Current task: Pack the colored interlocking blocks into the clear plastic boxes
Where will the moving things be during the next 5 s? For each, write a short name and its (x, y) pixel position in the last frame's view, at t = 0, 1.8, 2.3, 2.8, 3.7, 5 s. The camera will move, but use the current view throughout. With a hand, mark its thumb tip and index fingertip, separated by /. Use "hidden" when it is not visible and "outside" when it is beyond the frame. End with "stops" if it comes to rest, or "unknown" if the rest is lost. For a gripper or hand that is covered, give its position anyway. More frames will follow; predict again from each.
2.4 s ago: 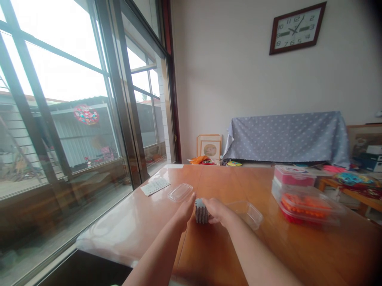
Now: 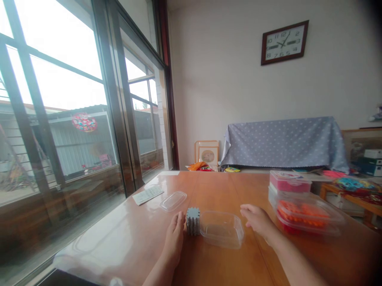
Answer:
gray interlocking block: (193, 212) (230, 226) hidden hidden (232, 232) hidden
gray interlocking block: hidden (194, 213) (194, 213) (194, 213) (194, 213) (233, 229)
left hand: (183, 214)/(188, 214) (235, 238)/(231, 223) unknown
right hand: (241, 210)/(239, 208) (247, 205)/(243, 208) (241, 209)/(243, 219) (239, 213)/(237, 218) stops

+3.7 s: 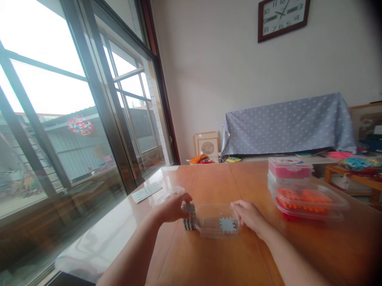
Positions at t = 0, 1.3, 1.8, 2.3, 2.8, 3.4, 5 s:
gray interlocking block: (189, 208) (229, 221) (227, 222) (227, 222) hidden hidden hidden
gray interlocking block: hidden (189, 210) (189, 210) (189, 208) (222, 217) (230, 220) (218, 226)
left hand: (186, 216)/(192, 202) (220, 222)/(224, 220) (192, 205)/(195, 199) (185, 215)/(190, 202) (223, 226)/(221, 213) (220, 221)/(222, 218) (177, 206)/(179, 211)
right hand: (232, 203)/(235, 212) (233, 203)/(234, 211) (232, 204)/(234, 212) (232, 204)/(233, 212) (232, 203)/(234, 212) (232, 204)/(233, 210) (186, 218)/(183, 203)

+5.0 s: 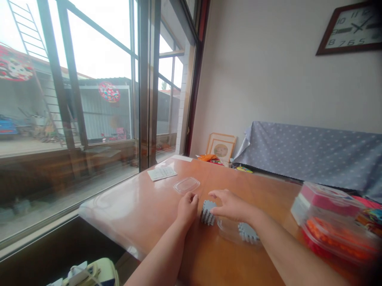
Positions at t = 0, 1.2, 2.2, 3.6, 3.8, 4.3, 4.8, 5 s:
gray interlocking block: (209, 206) (246, 227) (244, 231) stops
gray interlocking block: hidden (210, 207) (209, 206) (225, 225) (226, 226) (226, 226) hidden hidden
gray interlocking block: hidden hidden hidden (209, 208) (209, 208) (209, 206) (230, 218) (227, 225)
right hand: (213, 211)/(208, 195) (256, 232)/(245, 222) (213, 212)/(209, 200) (229, 223)/(231, 232) (226, 211)/(224, 215) (213, 213)/(207, 201) (235, 227)/(231, 218) (235, 224)/(230, 217)

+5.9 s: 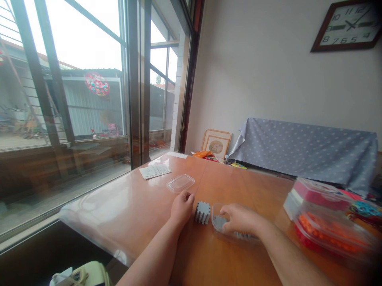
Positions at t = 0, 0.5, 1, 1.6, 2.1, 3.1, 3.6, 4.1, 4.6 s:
gray interlocking block: (203, 207) (204, 208) (220, 208) (220, 222) (220, 227) hidden hidden hidden hidden
gray interlocking block: hidden hidden (203, 209) (203, 209) (203, 208) (221, 220) (220, 220) (219, 225) (219, 225)
right hand: (228, 227)/(223, 219) (207, 215)/(202, 202) (224, 215)/(221, 209) (230, 223)/(227, 224) (209, 214)/(204, 203) (226, 225)/(221, 211) (228, 221)/(225, 223) (207, 216)/(201, 203) (209, 210)/(205, 197)

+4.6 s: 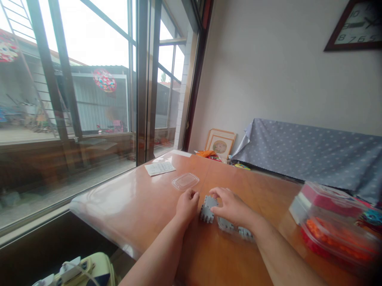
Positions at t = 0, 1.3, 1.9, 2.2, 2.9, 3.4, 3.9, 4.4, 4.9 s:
gray interlocking block: (211, 202) hidden (225, 221) hidden hidden hidden hidden hidden hidden
gray interlocking block: (207, 211) (207, 210) (220, 206) (226, 217) (226, 218) (226, 220) (226, 220) hidden hidden
gray interlocking block: hidden hidden (207, 211) (207, 211) (207, 210) (217, 200) (247, 225) hidden hidden
right hand: (215, 209)/(211, 195) (212, 218)/(208, 203) (224, 214)/(220, 202) (233, 226)/(228, 214) (207, 218)/(204, 203) (218, 208)/(216, 198) (258, 227)/(250, 215) (217, 216)/(215, 205) (211, 215)/(209, 207)

